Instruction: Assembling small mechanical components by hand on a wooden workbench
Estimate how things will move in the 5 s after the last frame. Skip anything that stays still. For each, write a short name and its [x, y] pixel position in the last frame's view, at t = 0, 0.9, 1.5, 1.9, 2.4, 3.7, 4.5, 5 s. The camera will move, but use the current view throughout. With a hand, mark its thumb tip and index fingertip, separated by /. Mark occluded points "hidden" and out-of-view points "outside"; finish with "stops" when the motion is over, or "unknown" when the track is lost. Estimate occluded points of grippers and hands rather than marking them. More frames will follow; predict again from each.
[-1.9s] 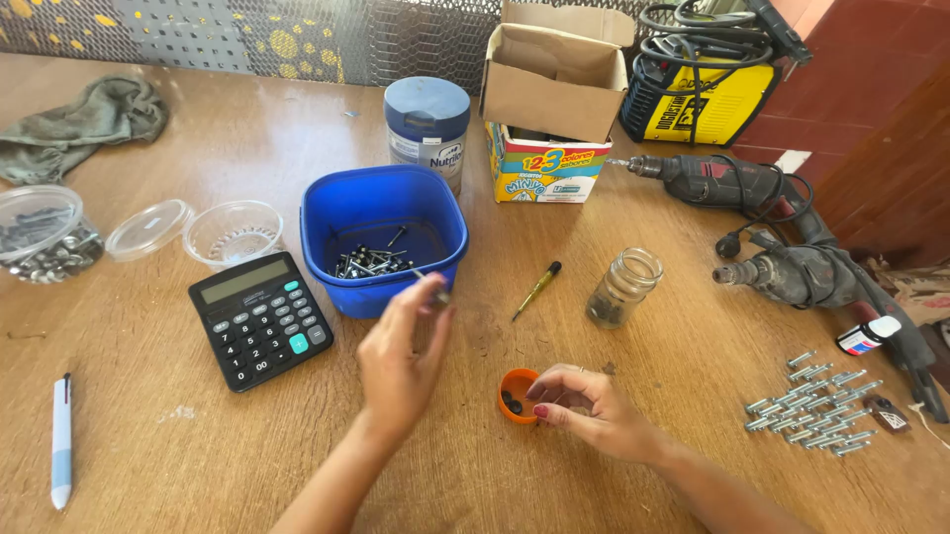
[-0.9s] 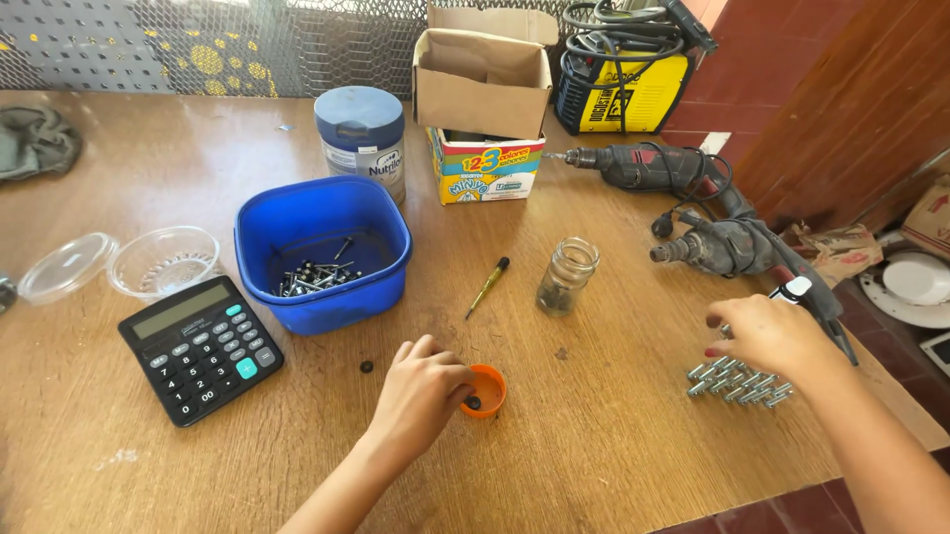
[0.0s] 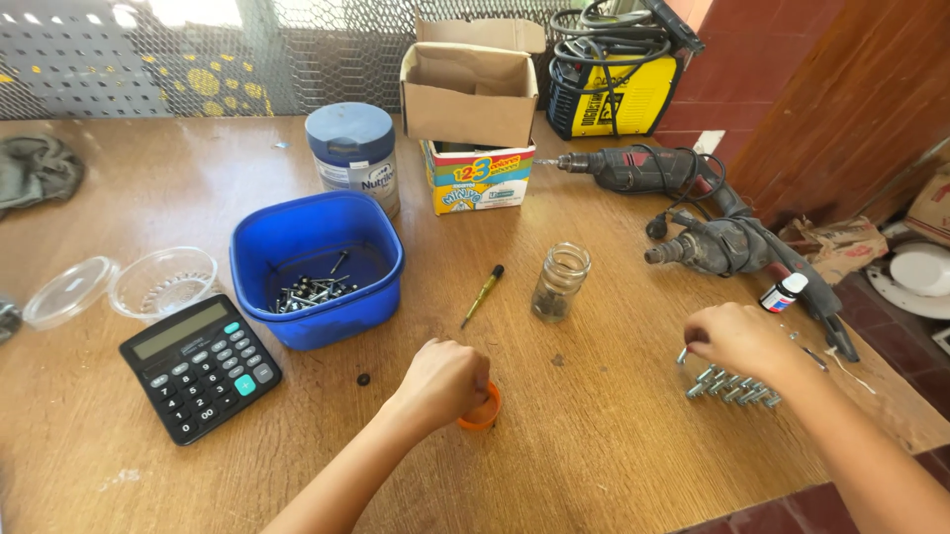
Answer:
silver hex-head screw: [683, 355] [490, 360] [480, 376] stops
left hand: [470, 397]/[470, 394] [473, 380]/[467, 364] [484, 391]/[480, 384] [477, 385]/[482, 373] [477, 387]/[471, 369] [479, 388]/[480, 368] stops
right hand: [695, 348]/[694, 349] [498, 377]/[491, 358] [493, 386]/[487, 376] [493, 383]/[483, 372] [492, 382]/[484, 369] [503, 377]/[502, 391] [501, 385]/[496, 366] [500, 379]/[497, 389]

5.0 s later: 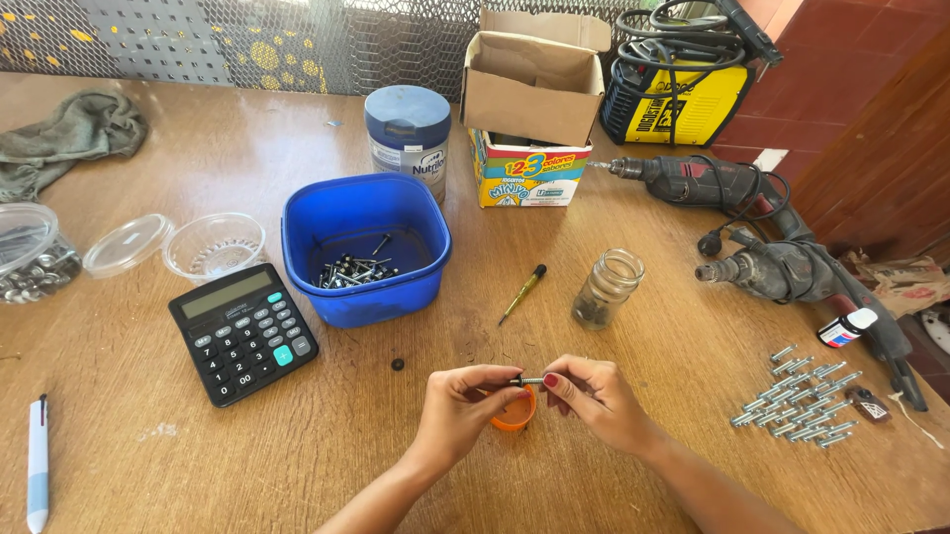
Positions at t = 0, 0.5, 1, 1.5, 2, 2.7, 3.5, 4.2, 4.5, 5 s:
right hand: [546, 383]/[541, 393] [543, 388]/[538, 364] [544, 385]/[540, 377] [551, 374]/[538, 388] [545, 388]/[538, 372] [544, 381]/[530, 386] [542, 384]/[532, 397] [543, 379]/[556, 405] [537, 387]/[527, 381] [540, 392]/[539, 376]

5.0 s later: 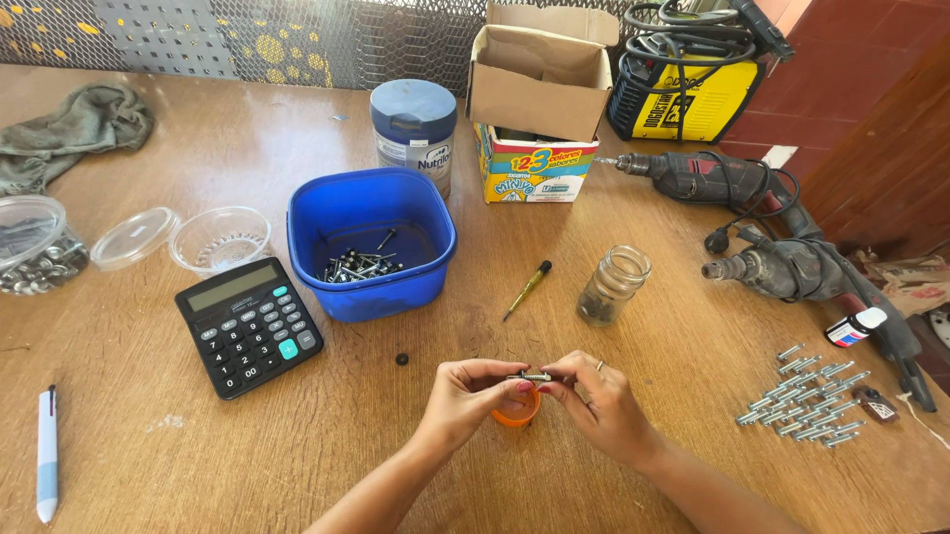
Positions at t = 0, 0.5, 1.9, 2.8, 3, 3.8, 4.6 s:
left hand: [526, 387]/[526, 369] [542, 402]/[543, 386] [522, 379]/[525, 370] [534, 392]/[531, 375] [528, 386]/[526, 369] [527, 384]/[525, 370] [536, 396]/[538, 378]
right hand: [546, 390]/[545, 373] [553, 375]/[565, 401] [546, 386]/[538, 367] [544, 382]/[535, 386] [542, 391]/[535, 379] [538, 390]/[536, 376] [544, 377]/[538, 402]

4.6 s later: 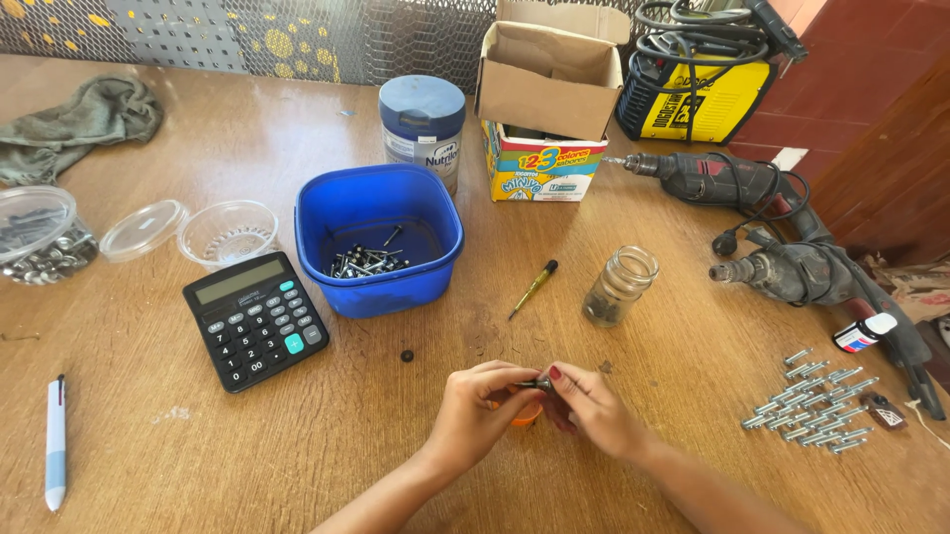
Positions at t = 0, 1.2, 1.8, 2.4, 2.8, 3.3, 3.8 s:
right hand: [549, 376]/[543, 401] [545, 387]/[538, 400] [543, 387]/[534, 395] [550, 391]/[539, 380] [553, 383]/[565, 404] [571, 374]/[569, 395] [549, 403]/[530, 400]

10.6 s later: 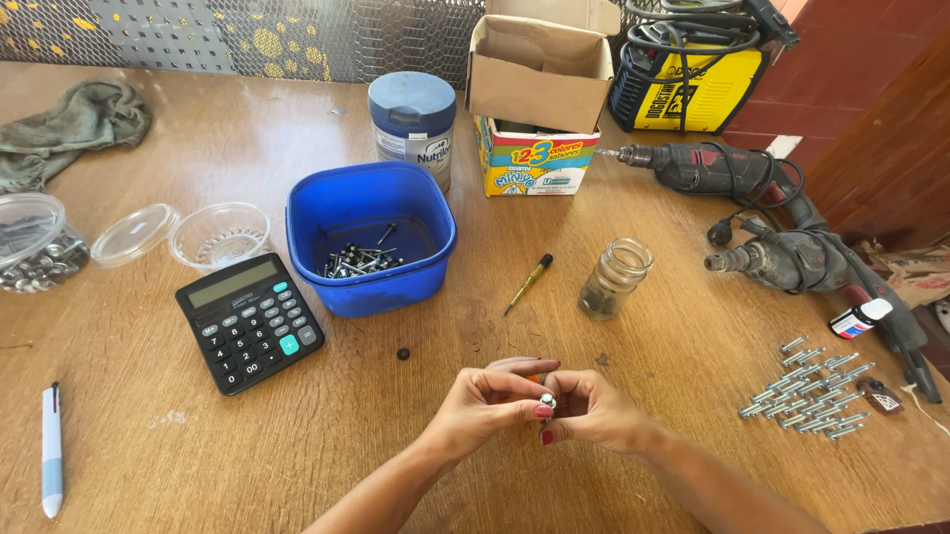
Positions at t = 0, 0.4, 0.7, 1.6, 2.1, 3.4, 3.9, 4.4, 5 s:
silver hex-head screw: [546, 402] [538, 389] [538, 384] [540, 391] [396, 276] hidden hidden hidden hidden
silver hex-head screw: [793, 344] [793, 344] [793, 344] [793, 344] [793, 344] hidden hidden [811, 291] [733, 324]
left hand: [543, 409]/[548, 394] [538, 400]/[542, 376] [537, 396]/[539, 376] [535, 401]/[542, 382] [405, 283]/[391, 262] [518, 401]/[505, 399] [506, 393]/[504, 401] [495, 396]/[490, 405] [490, 396]/[484, 411]
right hand: [539, 435]/[552, 414] [541, 408]/[527, 403] [538, 406]/[532, 397] [541, 413]/[542, 402] [533, 394]/[528, 394] [747, 308]/[755, 294] [794, 326]/[805, 315] [816, 284]/[826, 271] [575, 360]/[572, 338]

